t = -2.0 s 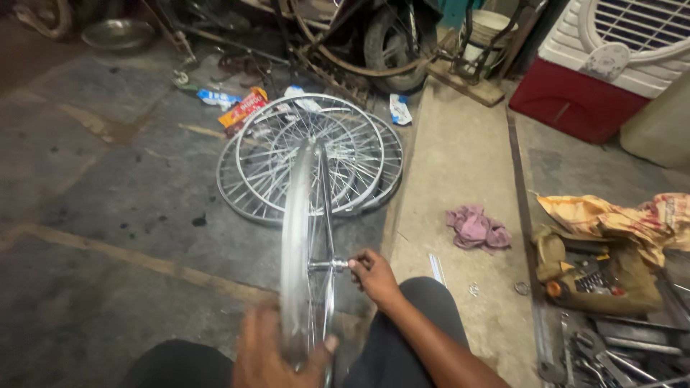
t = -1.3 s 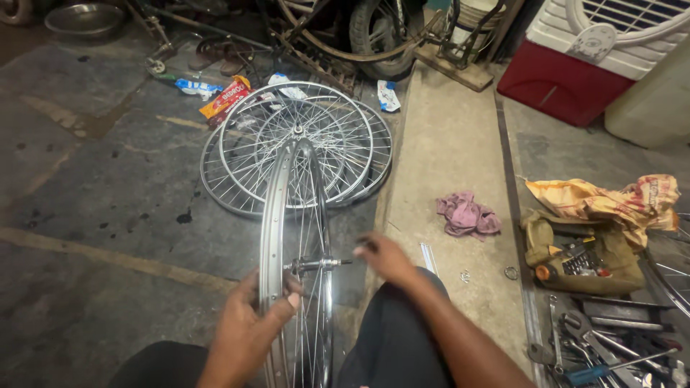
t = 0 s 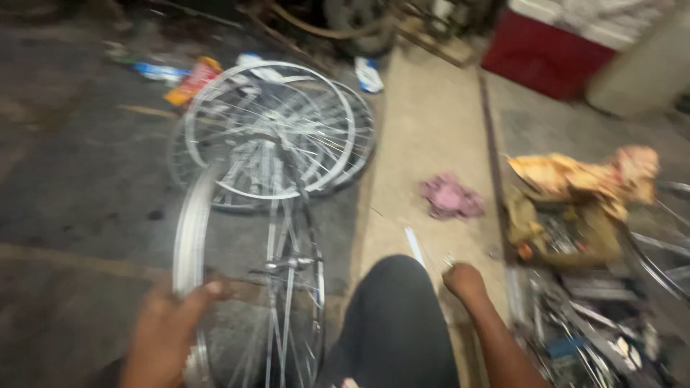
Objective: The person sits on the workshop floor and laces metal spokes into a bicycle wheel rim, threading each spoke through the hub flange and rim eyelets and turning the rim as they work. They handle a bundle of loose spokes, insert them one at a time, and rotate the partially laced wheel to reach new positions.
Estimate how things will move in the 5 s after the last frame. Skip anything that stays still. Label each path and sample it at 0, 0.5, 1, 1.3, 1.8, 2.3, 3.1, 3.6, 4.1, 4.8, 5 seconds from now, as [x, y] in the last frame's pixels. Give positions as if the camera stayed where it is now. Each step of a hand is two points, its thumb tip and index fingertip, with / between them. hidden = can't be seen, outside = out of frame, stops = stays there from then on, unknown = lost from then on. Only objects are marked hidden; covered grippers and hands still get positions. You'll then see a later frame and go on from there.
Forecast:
partially laced silver bicycle wheel: [264, 269] [251, 264] [230, 275] [222, 281] [220, 282] [232, 279] [268, 270] [261, 272] [266, 273] [245, 274] [205, 274]
thin metal spoke: hidden [455, 250] [370, 219] [322, 226] [322, 236] [309, 253] [346, 264] [312, 263] [306, 263] [231, 270] [214, 276]
left hand: [209, 290]/[210, 287] [171, 301]/[181, 305] [125, 297]/[131, 298] [101, 324]/[111, 317] [91, 339]/[100, 339] [136, 326]/[135, 309] [222, 320]/[233, 309] [201, 315]/[215, 315] [260, 272]/[267, 276] [173, 278]/[176, 273] [137, 294]/[148, 289]
right hand: [443, 269]/[451, 273] [445, 253]/[449, 249] [354, 228]/[348, 228] [304, 237]/[303, 233] [302, 244]/[301, 243] [299, 253]/[283, 257] [328, 261]/[326, 263] [321, 257]/[317, 262] [311, 261]/[300, 253] [289, 279]/[283, 252] [264, 277]/[253, 245]

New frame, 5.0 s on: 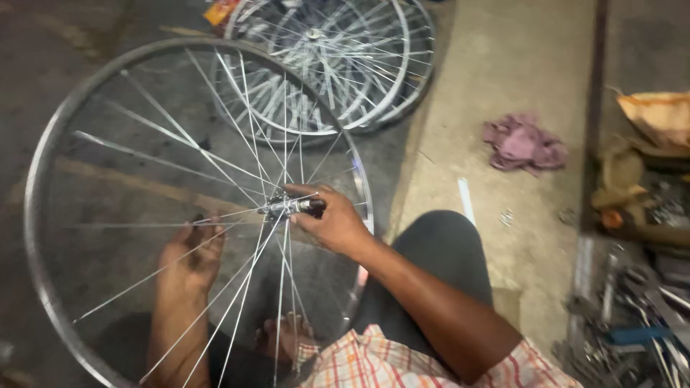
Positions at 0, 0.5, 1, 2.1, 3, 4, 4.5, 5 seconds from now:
partially laced silver bicycle wheel: [237, 212] [188, 254] [146, 309] [137, 336] [142, 342] [213, 285] [215, 283] [199, 298]
thin metal spoke: [254, 210] hidden hidden [186, 269] [187, 262] [219, 275] [216, 277] [139, 311]
left hand: [187, 221]/[197, 217] [194, 264]/[201, 236] [173, 324]/[170, 292] [191, 342]/[165, 312] [192, 346]/[165, 312] [232, 297]/[201, 275] [188, 298]/[164, 293] [69, 342]/[48, 350]
right hand: [294, 220]/[285, 187] [228, 251]/[210, 216] [176, 305]/[149, 273] [200, 245]/[196, 252] [205, 231]/[207, 237] [258, 249]/[251, 247] [259, 259]/[251, 255] [245, 267]/[236, 262]

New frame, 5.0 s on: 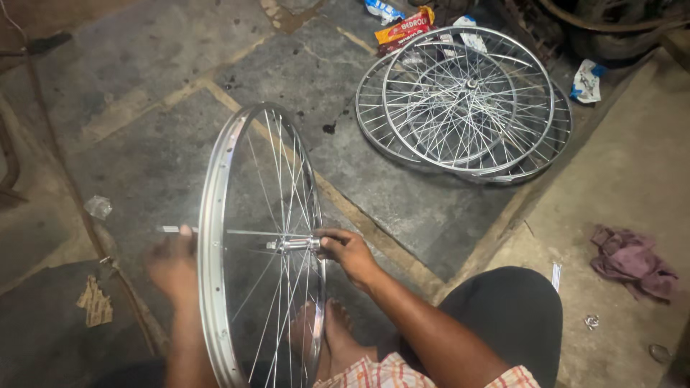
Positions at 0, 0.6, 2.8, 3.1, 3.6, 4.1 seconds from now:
partially laced silver bicycle wheel: [275, 248] [268, 249] [308, 228] [308, 232] [328, 229] [325, 232]
thin metal spoke: [232, 232] [247, 194] hidden hidden hidden hidden
left hand: [180, 226]/[158, 224] [221, 165]/[252, 166] [260, 238]/[253, 204] [305, 239]/[302, 206] [337, 215]/[334, 198] [337, 215]/[331, 192]
right hand: [323, 242]/[315, 234] [270, 225]/[279, 221] [583, 315]/[589, 319] [560, 241]/[560, 230] [337, 196]/[337, 186] [331, 203]/[329, 191]

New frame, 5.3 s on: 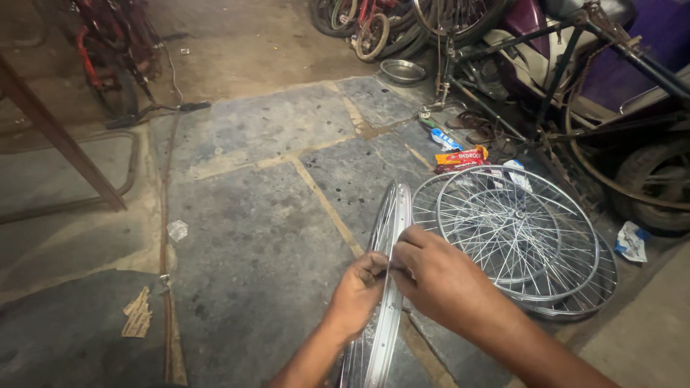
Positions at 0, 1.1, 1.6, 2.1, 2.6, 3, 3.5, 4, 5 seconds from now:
left hand: [390, 281]/[394, 268] [389, 288]/[396, 270] [386, 289]/[388, 276] [382, 294]/[385, 280] [382, 294]/[384, 283] [379, 296]/[386, 284] [381, 296]/[383, 284] [382, 296]/[389, 285] [379, 299]/[384, 288]
right hand: [397, 277]/[404, 267] [400, 282]/[404, 267] [397, 292]/[397, 268] [389, 291]/[393, 277] [389, 292]/[393, 277] [386, 293]/[392, 278] [391, 292]/[396, 277] [390, 298]/[396, 278] [386, 297]/[391, 285]

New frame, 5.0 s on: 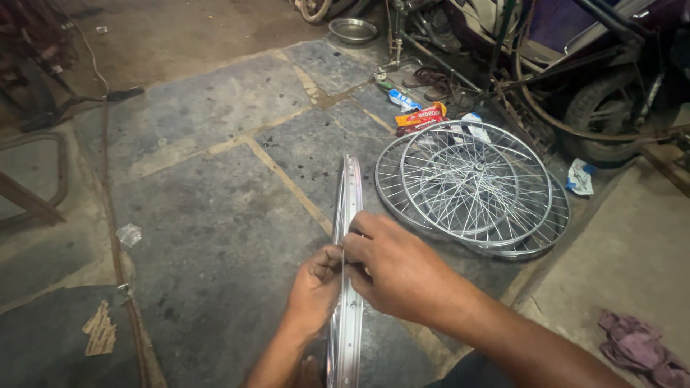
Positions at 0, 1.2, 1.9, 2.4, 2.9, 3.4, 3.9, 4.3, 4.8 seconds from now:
partially laced silver bicycle wheel: [347, 275] [338, 275] [335, 254] [348, 265] [342, 269] [330, 270] [320, 262] [320, 278] [320, 277]
left hand: [349, 273]/[352, 261] [326, 264]/[333, 252] [314, 233]/[324, 229] [323, 233]/[330, 230] [294, 246]/[302, 240] [324, 343]/[307, 306] [284, 191]/[293, 200] [295, 200]/[307, 206] [294, 206]/[305, 204]
right hand: [351, 273]/[354, 260] [348, 271]/[334, 252] [563, 331]/[565, 332] outside [564, 381]/[575, 378] [349, 296]/[356, 290] [328, 294]/[322, 296] [325, 291]/[326, 266] [331, 272]/[329, 256]

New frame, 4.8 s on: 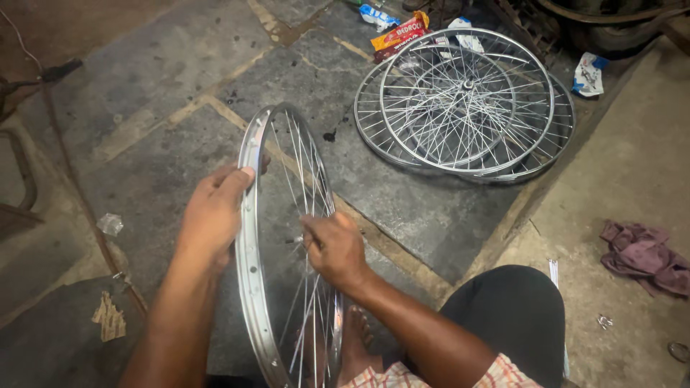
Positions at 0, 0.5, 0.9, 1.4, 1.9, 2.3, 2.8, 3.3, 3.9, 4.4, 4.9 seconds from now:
partially laced silver bicycle wheel: [296, 242] [292, 246] [303, 245] [315, 233] [320, 227] [303, 218] [323, 228] [320, 232] [348, 243] stops
left hand: [249, 174]/[264, 168] [226, 184]/[250, 182] [264, 186]/[288, 187] [269, 208]/[295, 199] [292, 225]/[306, 214] [267, 223]/[270, 199] [347, 283]/[345, 253] [299, 242]/[293, 206] [361, 231]/[356, 207] [362, 236]/[357, 210] [350, 229]/[352, 209]
right hand: [310, 233]/[305, 218] [333, 226]/[331, 206] [338, 229]/[349, 228] [359, 221]/[365, 231] [355, 219]/[363, 233] [514, 243]/[519, 243] [589, 318]/[595, 314] [595, 289]/[604, 290] [355, 206]/[357, 195] [354, 209]/[357, 199] [352, 231]/[350, 218]

